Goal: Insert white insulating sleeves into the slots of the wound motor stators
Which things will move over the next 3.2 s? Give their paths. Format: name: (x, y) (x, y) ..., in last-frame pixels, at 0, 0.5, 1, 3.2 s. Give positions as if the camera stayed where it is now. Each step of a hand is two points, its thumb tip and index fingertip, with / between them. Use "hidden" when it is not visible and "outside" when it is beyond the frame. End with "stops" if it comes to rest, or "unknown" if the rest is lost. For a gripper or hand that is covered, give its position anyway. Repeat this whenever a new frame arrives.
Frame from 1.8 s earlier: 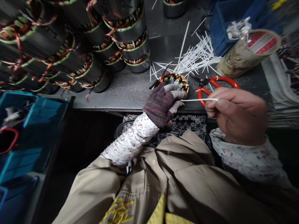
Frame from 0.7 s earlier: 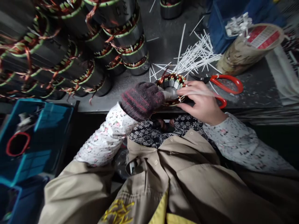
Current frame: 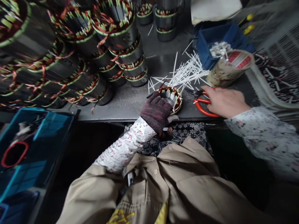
red-handled scissors: (205, 100) (198, 103) (199, 115) (206, 89)
left hand: (178, 119)/(169, 106) (173, 120)/(163, 111) (174, 121)/(168, 106) unknown
right hand: (208, 103)/(203, 90) (191, 102)/(189, 95) (196, 117)/(190, 106) (199, 100)/(198, 97)

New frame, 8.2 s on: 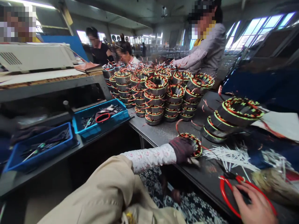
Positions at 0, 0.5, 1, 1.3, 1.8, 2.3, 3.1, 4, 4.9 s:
wound motor stator: hidden (190, 147) (191, 148) (196, 151) (197, 152) (196, 153) (198, 152) (196, 151) (201, 156)
white plastic tie: hidden hidden hidden (290, 170) outside outside (209, 168) (205, 165) (218, 159)
right hand: (233, 189)/(234, 187) (233, 185)/(234, 187) (281, 189)/(282, 191) (293, 174)/(290, 174) outside outside (210, 171)/(207, 172) (206, 166)/(206, 173) (233, 157)/(231, 169)

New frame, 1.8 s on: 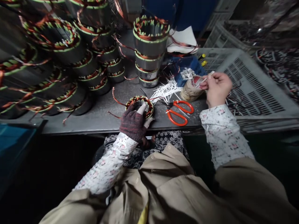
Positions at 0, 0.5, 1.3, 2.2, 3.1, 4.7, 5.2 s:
white plastic tie: (205, 78) (219, 75) (154, 116) (151, 115) (153, 105) (176, 121) (178, 117)
left hand: (152, 118)/(147, 103) (152, 118)/(146, 103) (149, 116)/(142, 100) (149, 116)/(151, 110) (158, 120)/(151, 105) (153, 122)/(151, 112) (153, 122)/(150, 105)
right hand: (207, 76)/(207, 76) (219, 70)/(226, 74) (155, 118)/(154, 120) (151, 116)/(154, 121) (160, 95)/(165, 106) (179, 119)/(177, 121) (179, 108)/(185, 108)

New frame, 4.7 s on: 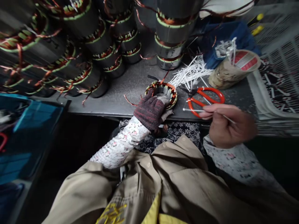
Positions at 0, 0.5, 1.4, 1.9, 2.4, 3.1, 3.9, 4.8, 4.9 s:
wound motor stator: (161, 96) (161, 96) (161, 96) (161, 96) (160, 96) (161, 96) (161, 95) (167, 98) (167, 98)
white plastic tie: (203, 111) (205, 107) (187, 127) (186, 119) (187, 119) (178, 115) (170, 108) (189, 100) (179, 102)
left hand: (171, 111)/(169, 99) (170, 110)/(170, 90) (171, 110)/(170, 89) (169, 108)/(168, 86) (171, 110)/(169, 85) (169, 104)/(171, 93) (170, 108)/(174, 104) (168, 113)/(174, 103) (161, 112)/(168, 103)
right hand: (209, 109)/(205, 112) (212, 94)/(219, 95) (177, 117)/(182, 114) (170, 110)/(178, 107) (172, 113)/(181, 109) (171, 106)/(174, 106) (172, 109)/(179, 116) (184, 94)/(180, 98) (183, 108)/(177, 108)

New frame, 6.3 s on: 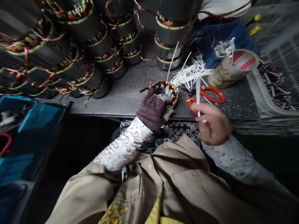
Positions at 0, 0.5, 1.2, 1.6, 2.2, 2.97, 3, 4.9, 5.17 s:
wound motor stator: (164, 96) (163, 95) (164, 95) (163, 95) (164, 97) (160, 100) (161, 99) hidden (130, 75)
wound motor stator: (178, 7) (178, 7) (178, 7) (178, 7) (178, 7) (178, 7) (178, 7) (164, 28) (163, 64)
red-handled scissors: (204, 97) (204, 97) (204, 97) (204, 97) (204, 97) (187, 103) (189, 103) (205, 97) (205, 96)
white plastic tie: (198, 98) (176, 110) (174, 107) (183, 110) (176, 96) (176, 96) (176, 96) hidden hidden
left hand: (172, 110)/(170, 99) (172, 108)/(169, 87) (170, 105)/(174, 102) (172, 108)/(168, 103) (172, 111)/(169, 103) (168, 117)/(161, 107) (168, 117)/(161, 107) (169, 41)/(162, 34) unknown
right hand: (201, 120)/(195, 119) (183, 110)/(178, 117) (172, 107)/(176, 113) (192, 112)/(187, 123) (188, 98)/(189, 98) (182, 99)/(183, 92) (183, 99)/(183, 92) (207, 100)/(205, 99) (227, 72)/(228, 71)

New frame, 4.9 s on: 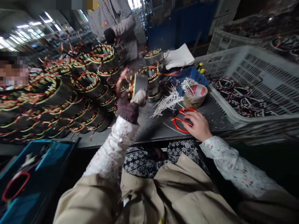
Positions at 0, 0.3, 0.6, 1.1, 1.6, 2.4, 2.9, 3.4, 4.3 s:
wound motor stator: (139, 88) (141, 106) (143, 127) (144, 127) (144, 126) (142, 127) (143, 127) (144, 127) (149, 126)
white plastic tie: hidden hidden (194, 94) (162, 136) (161, 138) (155, 133) (156, 134) (158, 125) (160, 121)
right hand: (184, 121)/(184, 120) (189, 100)/(190, 100) (181, 110)/(181, 112) (173, 147)/(170, 150) (171, 143)/(171, 150) (156, 132)/(159, 138) (157, 133)/(160, 140) (160, 118)/(167, 125) (163, 127)/(164, 127)

